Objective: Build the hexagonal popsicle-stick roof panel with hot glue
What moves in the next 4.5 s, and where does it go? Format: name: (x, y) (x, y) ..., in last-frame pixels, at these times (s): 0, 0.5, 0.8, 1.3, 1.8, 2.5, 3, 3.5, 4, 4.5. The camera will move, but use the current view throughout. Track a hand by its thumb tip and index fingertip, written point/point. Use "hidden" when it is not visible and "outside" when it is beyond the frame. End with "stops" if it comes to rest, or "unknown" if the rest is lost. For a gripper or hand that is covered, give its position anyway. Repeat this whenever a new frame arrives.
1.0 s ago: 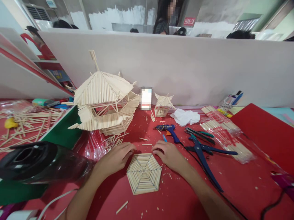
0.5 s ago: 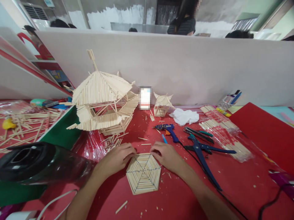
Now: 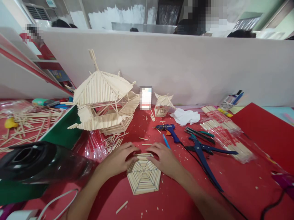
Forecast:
hexagonal wooden stick panel: (144, 173) (144, 173) (144, 174) (144, 173) (147, 157) (147, 161) (147, 161) (146, 161) (146, 161) (145, 164)
left hand: (137, 157)/(141, 151) (139, 164)/(143, 147) (137, 166)/(138, 153) (137, 163)/(132, 158) (138, 150)/(139, 139) (140, 150)/(143, 142) (140, 149)/(143, 144) (131, 141)/(132, 140) (133, 141)/(136, 138) (127, 140)/(130, 135)
right hand: (148, 157)/(146, 152) (145, 163)/(144, 146) (146, 164)/(146, 146) (148, 166)/(156, 160) (154, 153)/(151, 141) (154, 148)/(150, 147) (153, 148)/(150, 146) (152, 149)/(151, 143) stops

